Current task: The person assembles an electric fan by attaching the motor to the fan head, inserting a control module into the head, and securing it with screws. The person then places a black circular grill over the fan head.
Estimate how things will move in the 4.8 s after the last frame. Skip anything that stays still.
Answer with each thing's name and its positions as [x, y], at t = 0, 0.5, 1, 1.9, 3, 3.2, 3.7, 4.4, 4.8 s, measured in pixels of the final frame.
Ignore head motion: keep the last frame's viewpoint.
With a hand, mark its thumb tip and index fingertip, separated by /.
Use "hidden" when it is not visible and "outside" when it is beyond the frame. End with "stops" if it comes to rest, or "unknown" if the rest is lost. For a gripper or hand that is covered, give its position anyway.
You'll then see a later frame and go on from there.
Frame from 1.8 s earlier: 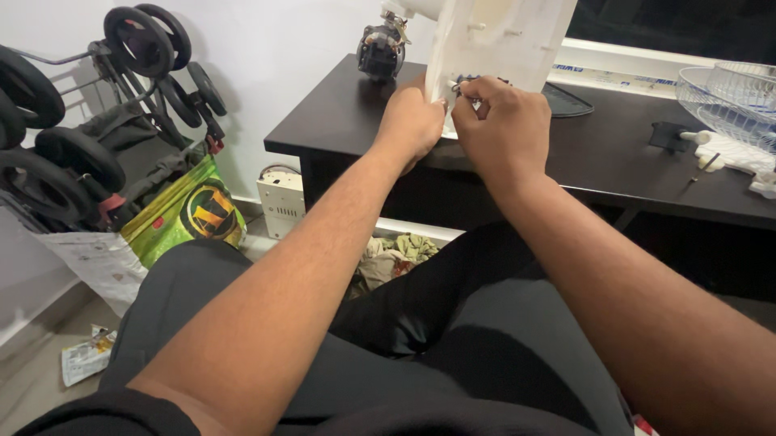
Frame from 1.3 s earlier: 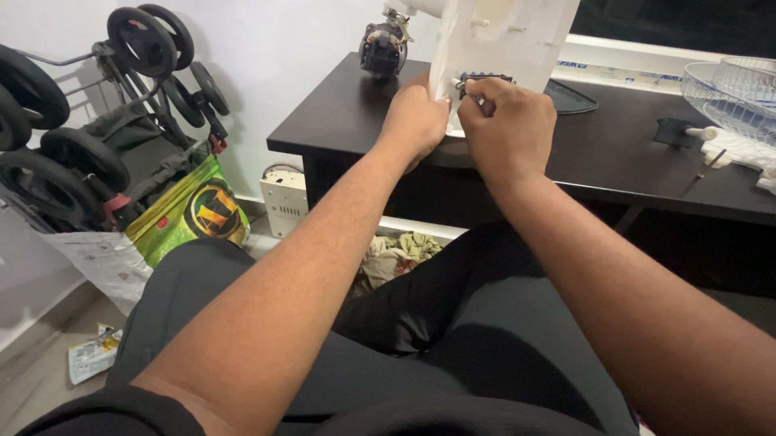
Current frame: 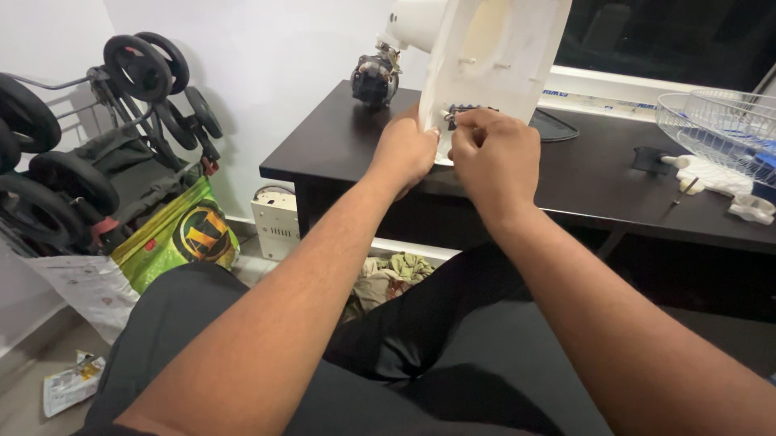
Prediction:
small blue screwdriver: [451, 116] [451, 118] [453, 120] [448, 120] [455, 123] [455, 121] [451, 121] [472, 129] [485, 134]
left hand: [435, 131]/[433, 131] [437, 130]/[435, 125] [437, 131]/[436, 122] [435, 133]/[438, 116] [437, 132]/[437, 123] [436, 134]/[435, 127] [436, 134]/[437, 123] [435, 135]/[434, 133] [442, 131]/[432, 136]
right hand: [461, 127]/[458, 122] [466, 117]/[464, 127] [464, 121]/[478, 126] [456, 122]/[462, 124] [467, 127]/[483, 129] [468, 119]/[468, 128] [460, 123]/[459, 132] [460, 124]/[483, 128] [490, 133]/[489, 138]

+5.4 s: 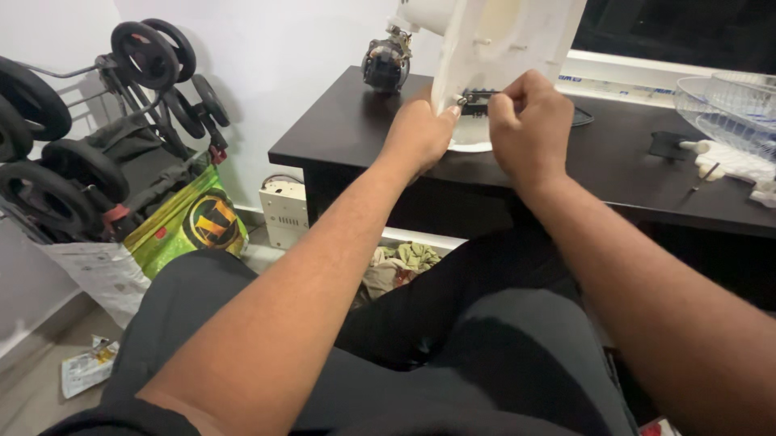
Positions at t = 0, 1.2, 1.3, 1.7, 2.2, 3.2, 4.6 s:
small blue screwdriver: hidden [466, 103] [463, 102] [468, 106] [466, 105] [524, 105] [517, 105]
left hand: [454, 108]/[444, 114] [445, 107]/[449, 100] [444, 108]/[449, 98] [446, 113]/[450, 96] [445, 116]/[450, 94] [446, 113]/[447, 108] [446, 113]/[444, 113]
right hand: [497, 96]/[500, 102] [479, 107]/[482, 102] [479, 108]/[483, 104] [481, 112]/[483, 108] [476, 110]/[479, 117] [538, 104]/[533, 106] [527, 109]/[529, 113]

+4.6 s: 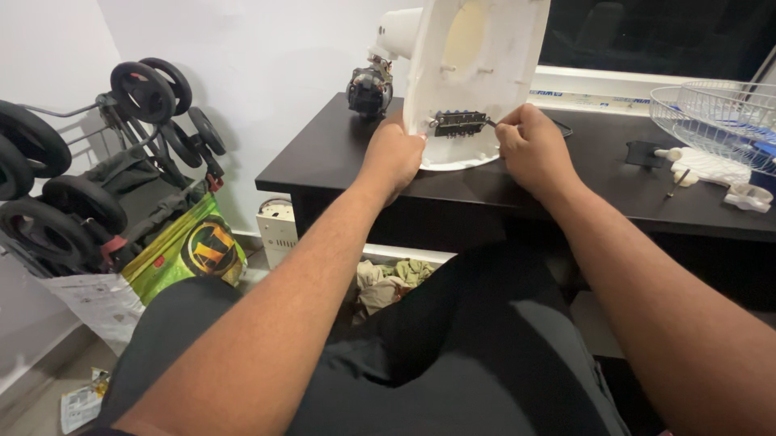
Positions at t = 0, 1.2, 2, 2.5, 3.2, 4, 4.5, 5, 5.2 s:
white plastic fan body: [470, 75] [466, 75] [462, 74] [460, 76] [460, 76] [461, 75] [436, 64] [401, 57] [389, 57]
small blue screwdriver: [491, 124] [525, 115] hidden hidden hidden [581, 155] stops
black vented cover plate: [563, 128] [563, 128] [563, 128] [532, 110] [528, 117] [628, 53] [495, 90] [414, 86] [409, 81]
left hand: [423, 135]/[423, 135] [420, 139]/[417, 138] [413, 136]/[422, 112] [411, 137]/[420, 109] [411, 138]/[420, 112] [419, 133]/[424, 114] [407, 100]/[366, 77] [424, 119]/[407, 102] [419, 115]/[402, 96]
right hand: [500, 127]/[503, 130] [531, 116]/[528, 115] [576, 149]/[600, 148] [504, 147]/[512, 132] [513, 144]/[523, 144] [733, 54]/[737, 48] [566, 17]/[581, 15] [504, 17]/outside [527, 66]/[522, 73]

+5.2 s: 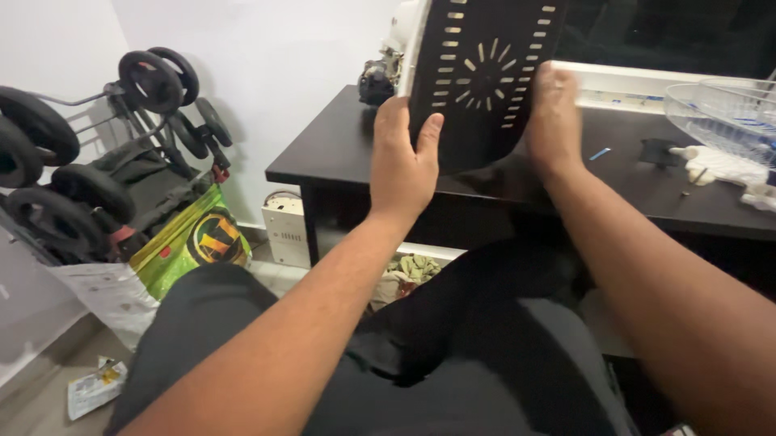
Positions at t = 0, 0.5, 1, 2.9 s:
white plastic fan body: [410, 55] [406, 36] [408, 24] [391, 123]
black vented cover plate: [483, 76] [477, 80] [477, 79] [467, 82]
left hand: [438, 115]/[421, 95] [433, 120]/[394, 52] [428, 112]/[396, 38] unknown
right hand: [549, 67]/[542, 74] [513, 86]/[518, 92] [506, 90]/[519, 91] [492, 123]/[495, 113]

